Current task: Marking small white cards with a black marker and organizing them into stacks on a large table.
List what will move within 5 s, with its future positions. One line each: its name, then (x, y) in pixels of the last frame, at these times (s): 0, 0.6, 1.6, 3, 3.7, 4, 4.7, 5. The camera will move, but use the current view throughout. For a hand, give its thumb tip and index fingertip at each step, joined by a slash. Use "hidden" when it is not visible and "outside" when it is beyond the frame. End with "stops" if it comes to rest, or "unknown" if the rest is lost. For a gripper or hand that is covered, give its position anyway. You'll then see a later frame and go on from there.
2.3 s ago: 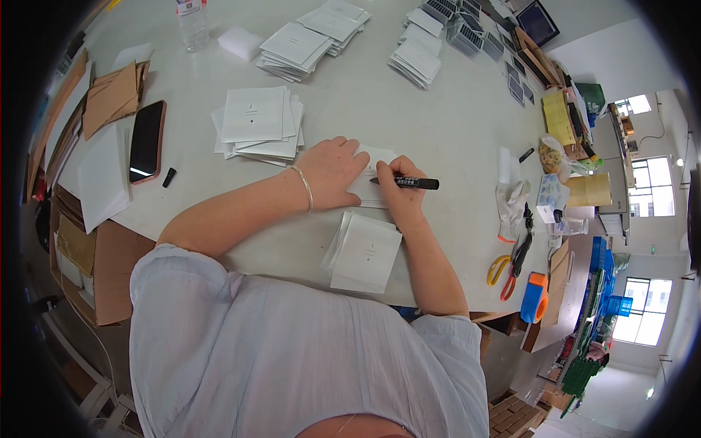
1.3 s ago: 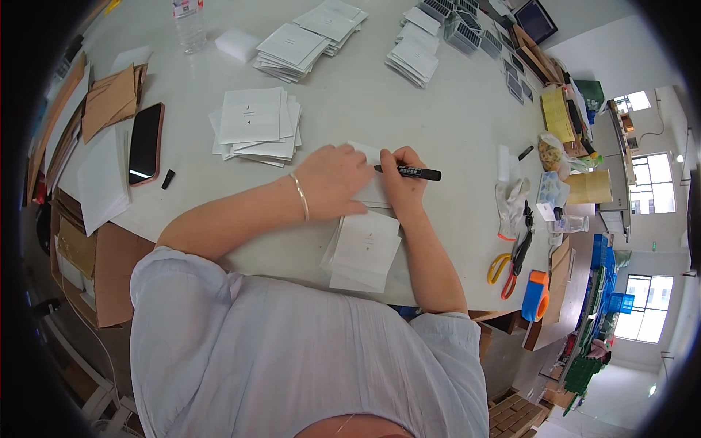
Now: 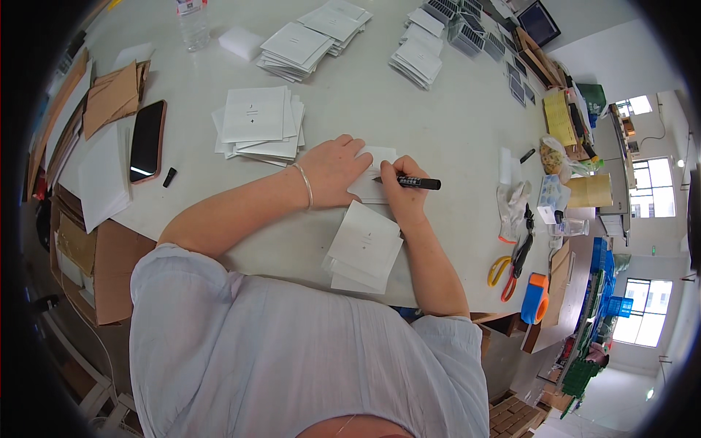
black marker: (410, 182) (442, 178) (407, 169) (434, 171) (404, 165) (411, 171) (428, 174) (434, 172)
white card: (371, 173) (365, 157) (362, 269) (362, 269) hidden hidden hidden hidden
white card: hidden hidden (370, 172) (374, 219) (368, 258) stops
white card: hidden hidden hidden (370, 167) (370, 167) (370, 167) (370, 167) (379, 201)
right hand: (382, 164)/(390, 176) (429, 152)/(429, 169) (382, 150)/(389, 162) (418, 146)/(420, 163) (377, 148)/(385, 159) (384, 154)/(392, 167) (406, 151)/(410, 165) (418, 147)/(420, 163)

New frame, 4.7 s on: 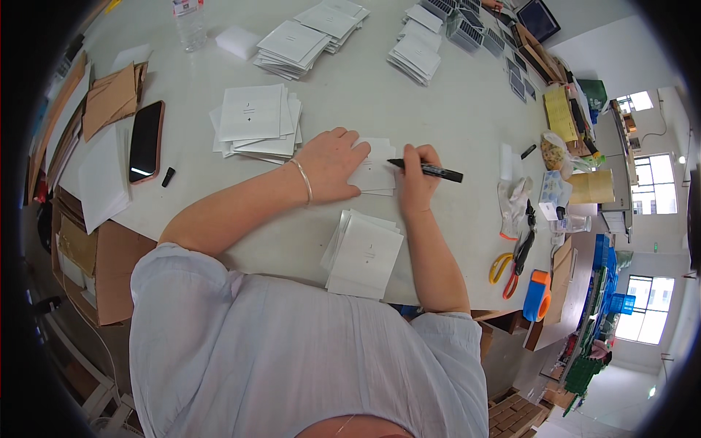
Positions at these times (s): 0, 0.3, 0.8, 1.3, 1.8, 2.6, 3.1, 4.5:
black marker: (427, 170) (433, 168) (409, 172) (412, 170) (426, 164) (407, 164) (404, 170) (402, 163)
white card: (369, 164) (378, 198) (366, 258) (366, 258) hidden hidden hidden hidden
white card: hidden (369, 163) (369, 163) (369, 163) (374, 229) (368, 252) (368, 252) hidden
left hand: (356, 188)/(358, 155) (355, 220)/(364, 183) (350, 192)/(354, 158) (351, 190)/(354, 158) (348, 249)/(354, 213) (351, 193)/(356, 155) stops
right hand: (405, 147)/(410, 162) (417, 143)/(419, 159) (380, 155)/(389, 168) (383, 155)/(391, 168) (405, 142)/(409, 157) (379, 149)/(387, 162) (377, 155)/(387, 167) (376, 147)/(385, 159)

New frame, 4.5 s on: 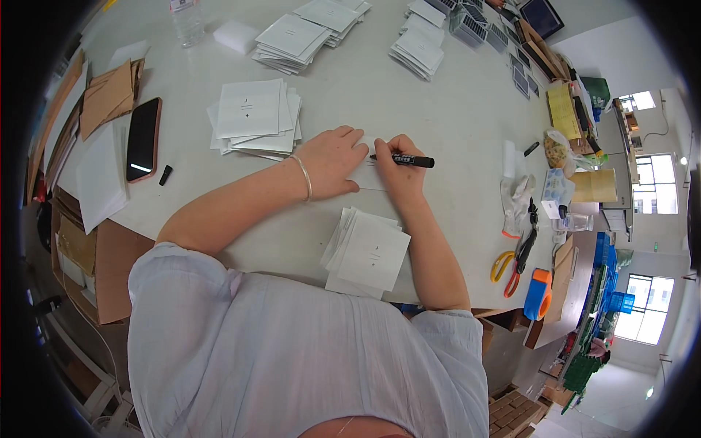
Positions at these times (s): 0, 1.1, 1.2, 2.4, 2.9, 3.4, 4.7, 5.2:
black marker: (404, 160) (424, 164) (442, 164) (431, 75) (427, 140) (454, 150) (423, 141) (431, 155)
stack of white cards: (417, 54) (417, 54) (417, 54) (415, 54) (396, 106) (386, 144) stops
white card: (368, 163) (368, 163) (375, 160) (369, 251) stops
left hand: (351, 186)/(357, 151) (350, 184)/(352, 152) (354, 186)/(353, 153) (411, 57)/(387, 47) (378, 127)/(363, 104) (384, 167)/(405, 102) (382, 167)/(386, 119) (382, 168)/(386, 116)
right hand: (378, 144)/(386, 155) (395, 146)/(402, 161) (428, 139)/(427, 155) (419, 63)/(441, 65) (409, 131)/(429, 118) (443, 128)/(437, 115) (399, 118)/(404, 133) (405, 130)/(410, 148)

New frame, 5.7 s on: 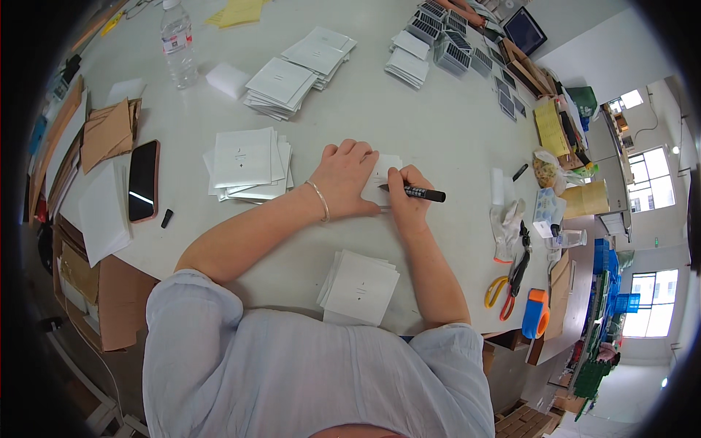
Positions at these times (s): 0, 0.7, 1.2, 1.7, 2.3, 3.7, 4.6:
black marker: (415, 192) (421, 177) (409, 178) (415, 185) (411, 187) (413, 187) (425, 179)
white card: (376, 180) (368, 287) (365, 290) (365, 290) (365, 290) hidden hidden
white card: hidden hidden hidden hidden hidden (375, 182) (371, 270)
left hand: (371, 208)/(374, 157) (356, 301)/(368, 261) (366, 204)/(363, 171) (364, 203)/(363, 170) (363, 204)/(364, 172) (364, 205)/(367, 173) (360, 276)/(369, 241)
right hand: (391, 170)/(397, 186) (398, 156)/(403, 172) (382, 159)/(389, 171) (387, 166)/(394, 181) (384, 169)/(392, 184) (386, 170)/(393, 185) (406, 158)/(408, 175)

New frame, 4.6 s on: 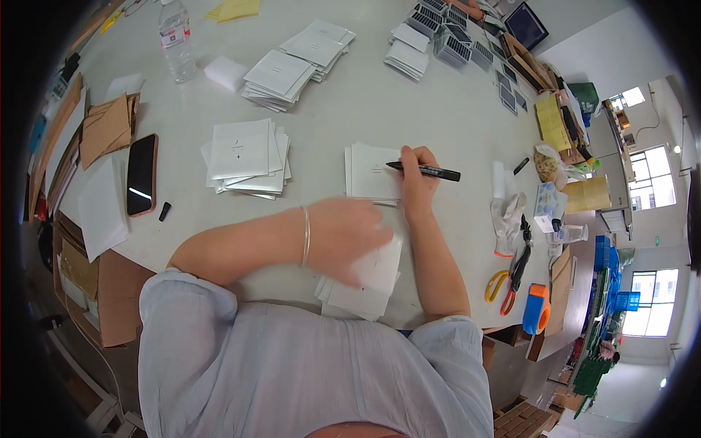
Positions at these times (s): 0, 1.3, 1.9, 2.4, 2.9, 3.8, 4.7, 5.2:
black marker: (425, 171) (412, 179) (420, 169) (404, 170) (408, 179) (417, 170) (413, 178) (410, 179)
white card: (370, 263) (365, 290) hidden hidden hidden hidden hidden hidden
white card: (376, 171) (376, 171) (373, 273) (370, 283) (370, 283) hidden hidden hidden
white card: hidden hidden (372, 172) (372, 172) (372, 172) (374, 276) stops
right hand: (406, 149)/(407, 166) (387, 160)/(393, 175) (398, 149)/(402, 165) (380, 153)/(386, 164) (381, 163)/(388, 176) (395, 151)/(400, 168) (387, 161)/(393, 176) (385, 162)/(392, 176)

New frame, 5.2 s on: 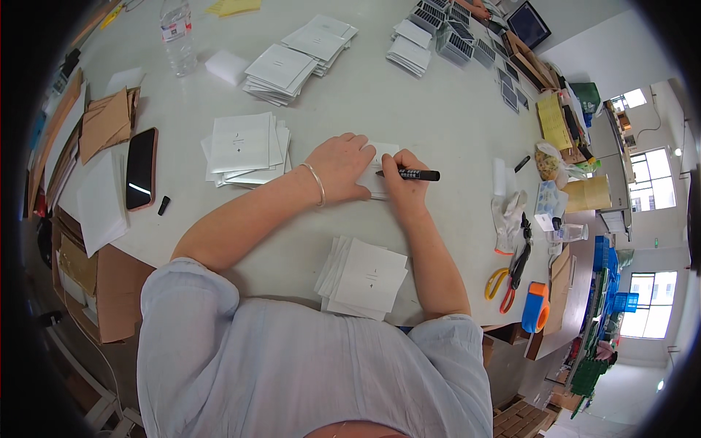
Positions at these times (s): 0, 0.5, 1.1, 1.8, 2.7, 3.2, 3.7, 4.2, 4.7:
white card: (376, 169) (374, 269) (371, 280) (371, 280) hidden hidden hidden hidden hidden
white card: hidden hidden hidden hidden (374, 169) (374, 169) (374, 169) (376, 250) (375, 273)
left hand: (362, 194)/(361, 161) (355, 274)/(361, 238) (363, 192)/(364, 160) (365, 191)/(363, 159) (366, 201)/(364, 172) (363, 192)/(365, 161) (362, 192)/(365, 162) (355, 258)/(365, 220) (360, 195)/(363, 160)
right hand: (386, 157)/(393, 171) (398, 145)/(402, 162) (385, 151)/(391, 165) (383, 158)/(390, 172) (387, 149)/(392, 163) (387, 158)/(393, 173) (387, 159)/(394, 174) (405, 148)/(408, 165) (380, 152)/(387, 164)

